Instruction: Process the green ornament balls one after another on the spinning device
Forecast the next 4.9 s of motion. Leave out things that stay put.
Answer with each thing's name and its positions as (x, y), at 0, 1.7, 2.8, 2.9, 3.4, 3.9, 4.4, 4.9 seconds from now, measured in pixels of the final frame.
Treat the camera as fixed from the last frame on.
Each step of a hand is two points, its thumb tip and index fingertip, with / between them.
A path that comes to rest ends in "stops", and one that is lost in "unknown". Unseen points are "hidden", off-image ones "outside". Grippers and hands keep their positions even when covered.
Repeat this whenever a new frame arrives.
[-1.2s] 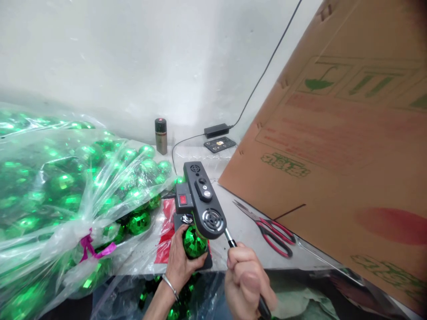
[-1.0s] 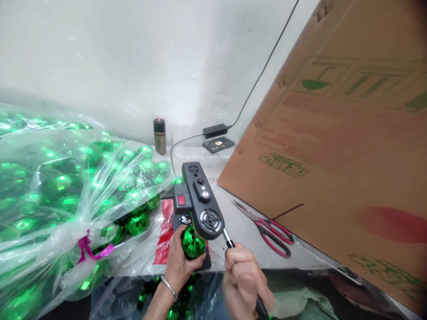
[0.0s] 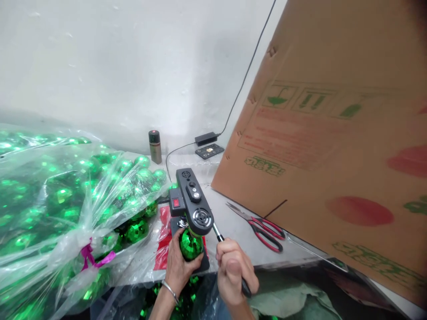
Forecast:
green faceted ornament ball: hidden hidden (178, 272) (177, 268) (164, 252) (171, 241) (181, 244) (191, 244)
drill press lever with black grip: (232, 260) (231, 257) (233, 257) (232, 257) (234, 257) (238, 250) stops
left hand: (196, 252)/(182, 230) (168, 194)/(161, 186) (168, 262)/(177, 254) (168, 265)/(176, 247) (152, 246)/(158, 234) (174, 240)/(162, 230) (187, 247)/(172, 233) (198, 254)/(182, 230)
right hand: (229, 256)/(218, 274) (229, 247)/(218, 273) (227, 248)/(220, 273) (227, 247)/(220, 272) (228, 248)/(221, 273) (231, 233)/(224, 264) (232, 239)/(224, 268) (231, 234)/(225, 267)

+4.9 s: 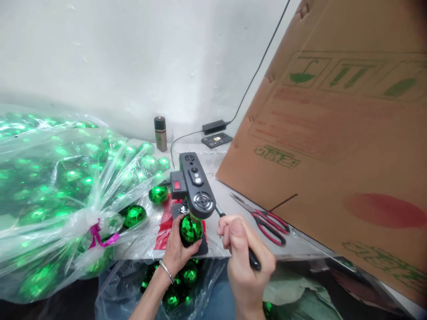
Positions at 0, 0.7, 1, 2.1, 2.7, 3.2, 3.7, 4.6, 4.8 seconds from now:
green faceted ornament ball: (159, 194) (159, 194) (159, 194) (159, 194) (159, 194) (159, 194) (159, 194) (181, 228) (186, 227)
drill press lever with black grip: (237, 237) (231, 246) (231, 246) (230, 244) (230, 244) (228, 245) (231, 242) (234, 240) (235, 241)
right hand: (231, 220)/(222, 251) (230, 239)/(218, 260) (230, 239)/(218, 260) (232, 239)/(216, 258) (232, 239)/(216, 258) (229, 238)/(215, 256) (227, 231)/(217, 254) (233, 222)/(221, 252) (233, 225)/(221, 253)

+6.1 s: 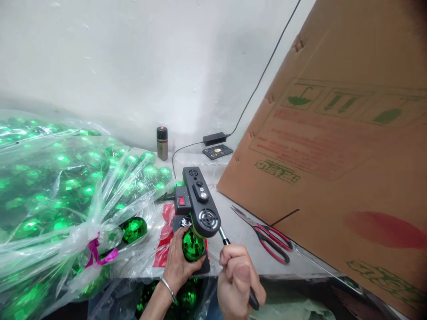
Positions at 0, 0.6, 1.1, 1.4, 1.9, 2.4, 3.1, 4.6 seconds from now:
green faceted ornament ball: (135, 229) (135, 229) (135, 229) (135, 229) (135, 225) (157, 234) (190, 247) (193, 245)
drill press lever with black grip: (238, 267) (235, 266) (223, 262) (245, 254) (236, 262) (243, 262) (246, 261) (238, 267)
left hand: (198, 254)/(187, 229) (200, 254)/(190, 228) (203, 254)/(192, 227) (201, 264)/(187, 233) (138, 228)/(135, 215) unknown
right hand: (242, 260)/(223, 280) (238, 260)/(220, 279) (226, 265)/(213, 276) (240, 235)/(233, 269) (236, 250)/(224, 277) (243, 243)/(229, 277) (242, 242)/(230, 273) (242, 261)/(225, 282)

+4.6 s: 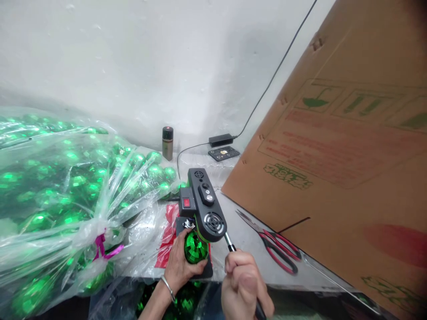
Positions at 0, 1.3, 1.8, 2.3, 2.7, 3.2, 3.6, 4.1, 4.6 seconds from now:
green faceted ornament ball: hidden hidden hidden (166, 197) (167, 239) (188, 243) (187, 246) (184, 241) (193, 245)
drill press lever with black grip: (244, 276) (241, 262) (242, 265) (244, 268) (253, 269) stops
left hand: (201, 260)/(190, 230) (203, 259)/(193, 228) (171, 234)/(164, 218) (174, 199)/(164, 190) (156, 228)/(168, 233) (192, 254)/(181, 230) (191, 254)/(179, 229) (188, 247)/(179, 224) (199, 254)/(187, 229)
right hand: (249, 270)/(229, 290) (241, 256)/(234, 282) unknown

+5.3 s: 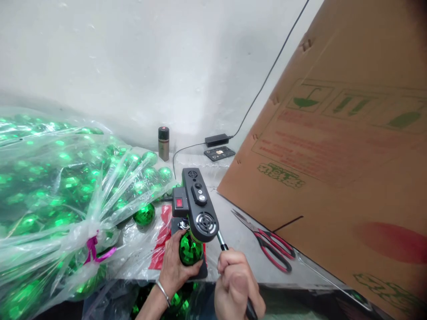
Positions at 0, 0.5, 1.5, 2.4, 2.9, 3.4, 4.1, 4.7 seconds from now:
green faceted ornament ball: (191, 249) (192, 249) (192, 247) (186, 283) hidden hidden hidden hidden
green faceted ornament ball: (144, 213) (144, 213) (144, 213) (144, 213) (144, 212) (158, 227) (185, 253) (190, 248)
drill press lever with black grip: (236, 275) (236, 275) (234, 274) (241, 272) (235, 274) (243, 269) stops
left hand: (195, 257)/(185, 232) (196, 257)/(185, 232) (194, 255)/(186, 232) (185, 284)/(179, 264) (151, 216)/(147, 204) unknown
right hand: (239, 268)/(219, 288) (231, 268)/(216, 284) (240, 269)/(219, 288) (241, 251)/(226, 286) (236, 260)/(222, 288) (244, 245)/(229, 284) (242, 251)/(228, 287) (239, 257)/(224, 288)

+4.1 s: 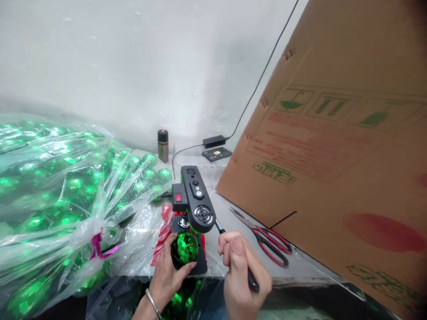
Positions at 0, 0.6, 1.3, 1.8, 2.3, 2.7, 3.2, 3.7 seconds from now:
drill press lever with black grip: (236, 255) (235, 257) (233, 263) (232, 262) (232, 263) (231, 263) (226, 266) (236, 252)
left hand: (188, 259)/(175, 236) (194, 257)/(183, 231) stops
right hand: (235, 238)/(224, 273) (233, 245)/(221, 274) (234, 254)/(218, 278) (236, 255)/(217, 276) (235, 257)/(217, 277) (235, 258)/(217, 276) (229, 263)/(211, 282) (235, 236)/(224, 269)

